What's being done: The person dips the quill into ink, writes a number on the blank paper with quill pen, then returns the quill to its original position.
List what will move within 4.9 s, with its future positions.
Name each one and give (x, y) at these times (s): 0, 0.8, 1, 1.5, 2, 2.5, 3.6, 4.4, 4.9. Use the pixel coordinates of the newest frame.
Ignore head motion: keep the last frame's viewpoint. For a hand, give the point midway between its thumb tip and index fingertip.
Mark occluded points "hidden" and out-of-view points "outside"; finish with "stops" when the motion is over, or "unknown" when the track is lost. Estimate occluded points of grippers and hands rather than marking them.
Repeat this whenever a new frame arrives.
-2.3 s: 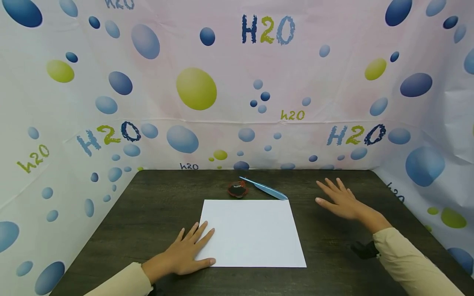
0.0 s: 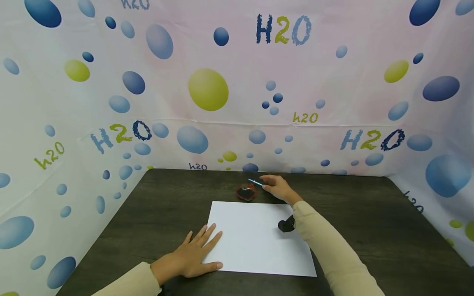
blue feather quill pen: (270, 188) (270, 188) (270, 189) (271, 187) (271, 183) (271, 179) (263, 180) (278, 174) (281, 175)
right hand: (261, 183) (260, 186) (260, 187) (262, 185) (262, 180) (265, 170) (256, 171) (258, 173) (257, 176)

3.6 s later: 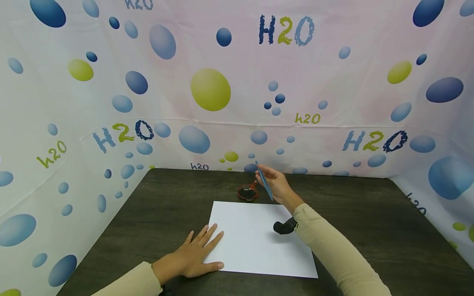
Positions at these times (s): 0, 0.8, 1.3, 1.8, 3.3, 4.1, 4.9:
blue feather quill pen: (264, 181) (279, 175) (283, 175) (282, 176) (266, 181) stops
right hand: (258, 171) (260, 174) (259, 176) (258, 181) (252, 192) stops

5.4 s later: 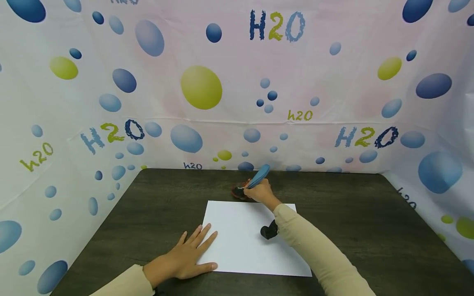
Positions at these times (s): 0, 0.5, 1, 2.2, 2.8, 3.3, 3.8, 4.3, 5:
blue feather quill pen: (256, 179) (255, 178) (257, 178) (275, 187) (279, 202) (277, 208) stops
right hand: (245, 190) (246, 190) (245, 188) (253, 196) (257, 212) (255, 218) stops

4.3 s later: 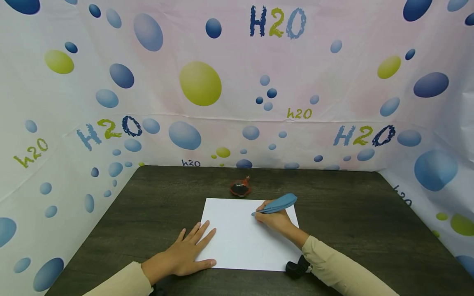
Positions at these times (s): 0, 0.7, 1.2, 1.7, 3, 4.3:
blue feather quill pen: (275, 206) (272, 207) (269, 211) (267, 214) (269, 219) (280, 213)
right hand: (255, 215) (253, 216) (249, 220) (247, 225) (249, 237) (261, 233)

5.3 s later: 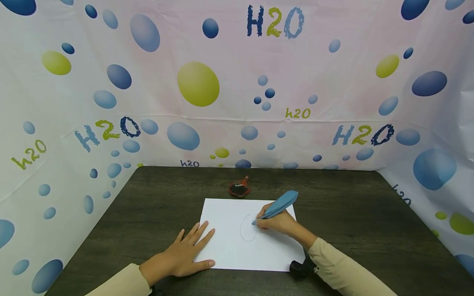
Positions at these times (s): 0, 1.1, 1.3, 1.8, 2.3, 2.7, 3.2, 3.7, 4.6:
blue feather quill pen: (276, 208) (265, 215) (264, 215) (264, 216) (266, 215) (274, 204) (280, 199) (273, 209) (267, 221)
right hand: (256, 223) (246, 230) (246, 231) (245, 232) (244, 230) (249, 213) (255, 203) (257, 197) (262, 196)

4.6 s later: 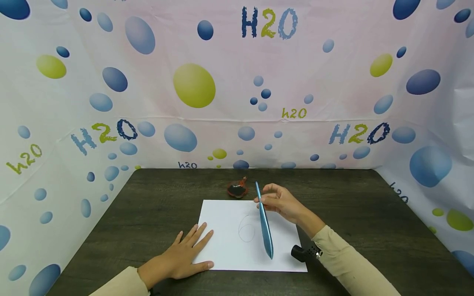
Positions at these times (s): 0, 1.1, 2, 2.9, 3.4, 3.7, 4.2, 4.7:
blue feather quill pen: (264, 221) (273, 196) (266, 183) (266, 188) stops
right hand: (260, 197) (258, 185) (254, 178) stops

